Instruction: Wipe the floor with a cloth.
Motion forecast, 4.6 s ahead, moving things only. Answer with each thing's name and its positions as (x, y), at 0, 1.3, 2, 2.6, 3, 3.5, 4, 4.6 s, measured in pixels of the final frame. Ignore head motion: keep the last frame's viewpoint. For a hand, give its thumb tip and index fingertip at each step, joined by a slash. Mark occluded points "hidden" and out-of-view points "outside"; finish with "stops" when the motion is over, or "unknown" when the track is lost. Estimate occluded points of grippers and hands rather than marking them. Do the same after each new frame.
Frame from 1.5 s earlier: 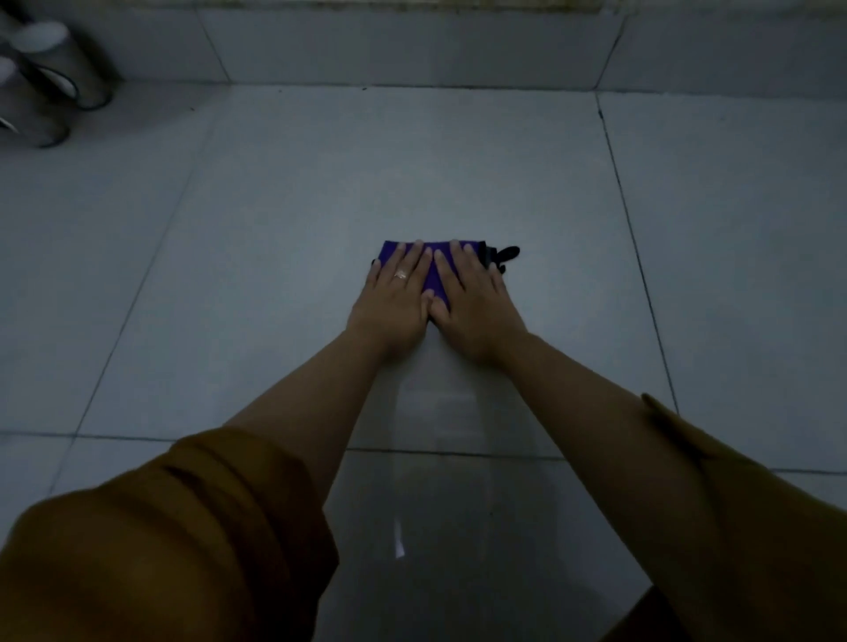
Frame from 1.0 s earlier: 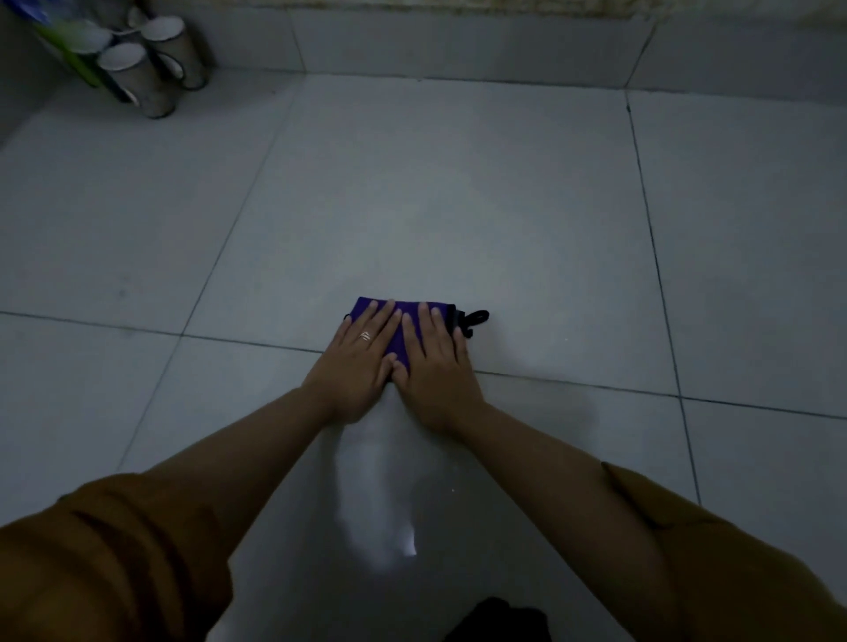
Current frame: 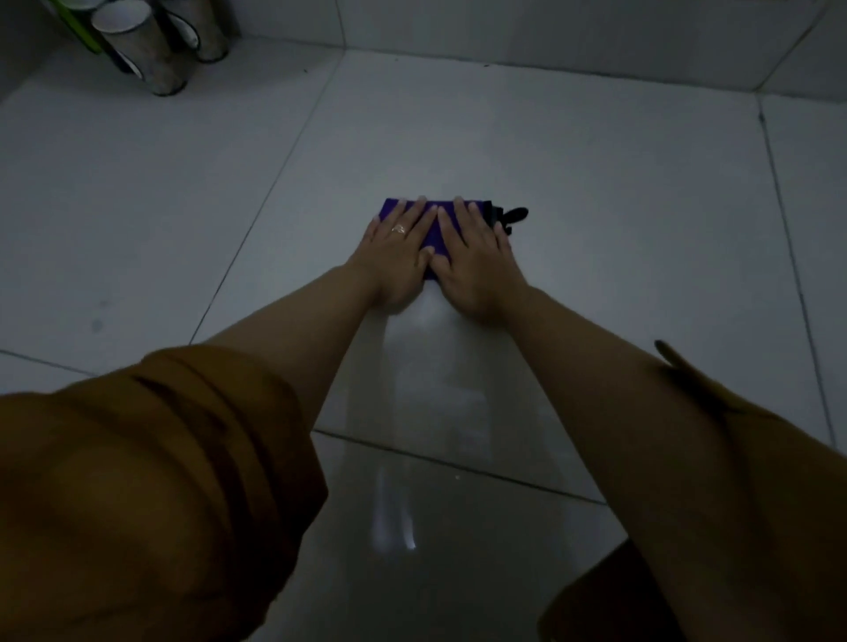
folded purple cloth with black trim: (435, 234) (404, 281) (328, 424) (329, 277) (314, 209) (286, 242) (295, 383) (567, 492)
left hand: (428, 244)/(429, 204) (396, 298)/(397, 251) (321, 444)/(322, 380) (320, 288)/(323, 243) (304, 216)/(306, 178) (277, 254)/(275, 213) (289, 400)/(279, 344) (559, 512)/(557, 436)
right hand: (432, 250)/(443, 206) (399, 305)/(415, 255) (319, 460)/(336, 390) (322, 294)/(338, 247) (304, 221)/(321, 182) (280, 257)/(292, 213) (294, 417)/(301, 351) (563, 539)/(577, 455)

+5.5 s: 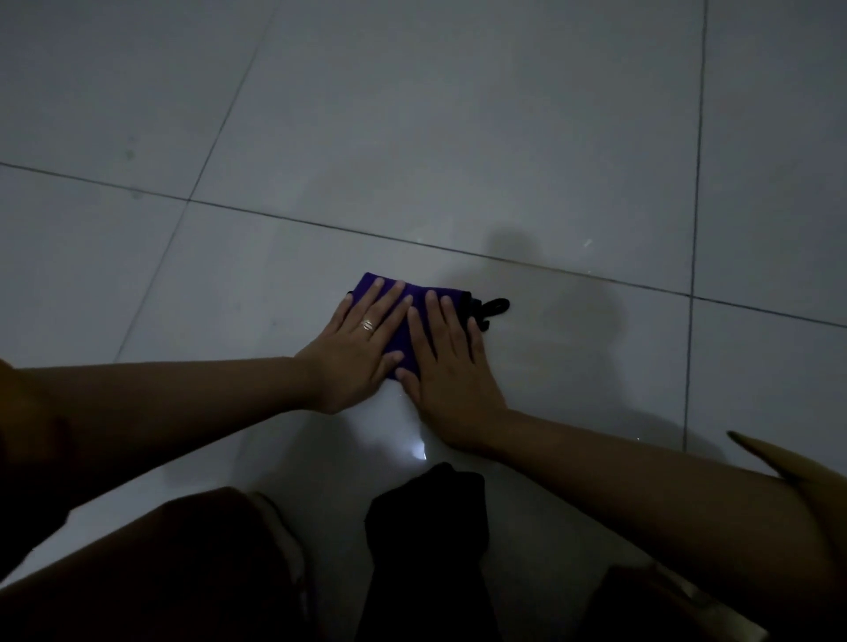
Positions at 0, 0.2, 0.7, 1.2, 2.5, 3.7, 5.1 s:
folded purple cloth with black trim: (409, 328) (409, 326) (397, 372) (401, 344) (439, 225) outside hidden
left hand: (398, 348)/(402, 292) (398, 348)/(402, 290) (390, 401)/(393, 347) (395, 367)/(397, 308) (431, 193)/(419, 175) outside unknown
right hand: (395, 363)/(414, 300) (395, 364)/(414, 299) (396, 423)/(400, 354) (397, 390)/(404, 325) (465, 190)/(460, 201) outside unknown

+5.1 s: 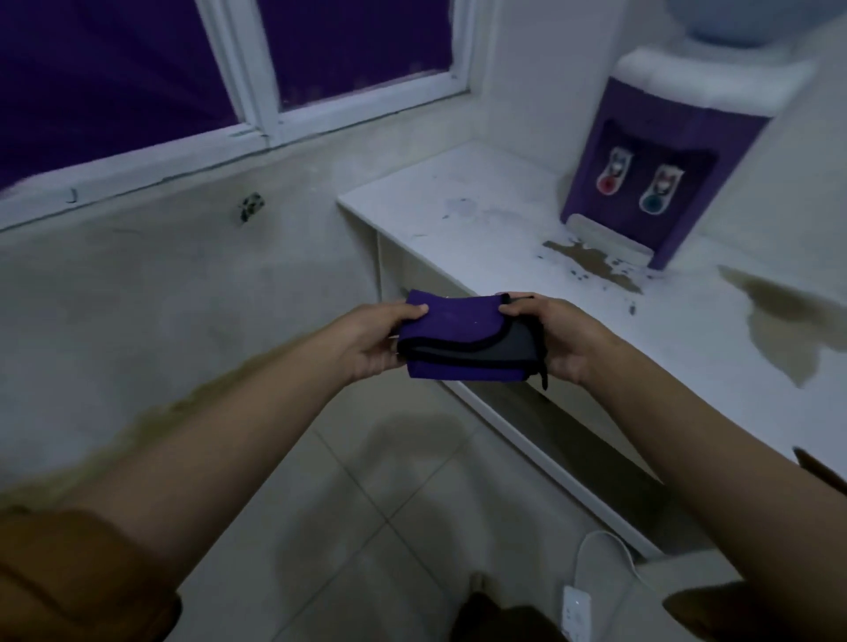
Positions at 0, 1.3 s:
folded purple cloth with black trim: (468, 336) (660, 265)
left hand: (428, 315)/(430, 315) (637, 254)/(642, 247)
right hand: (494, 311)/(491, 302) (683, 273)/(690, 260)

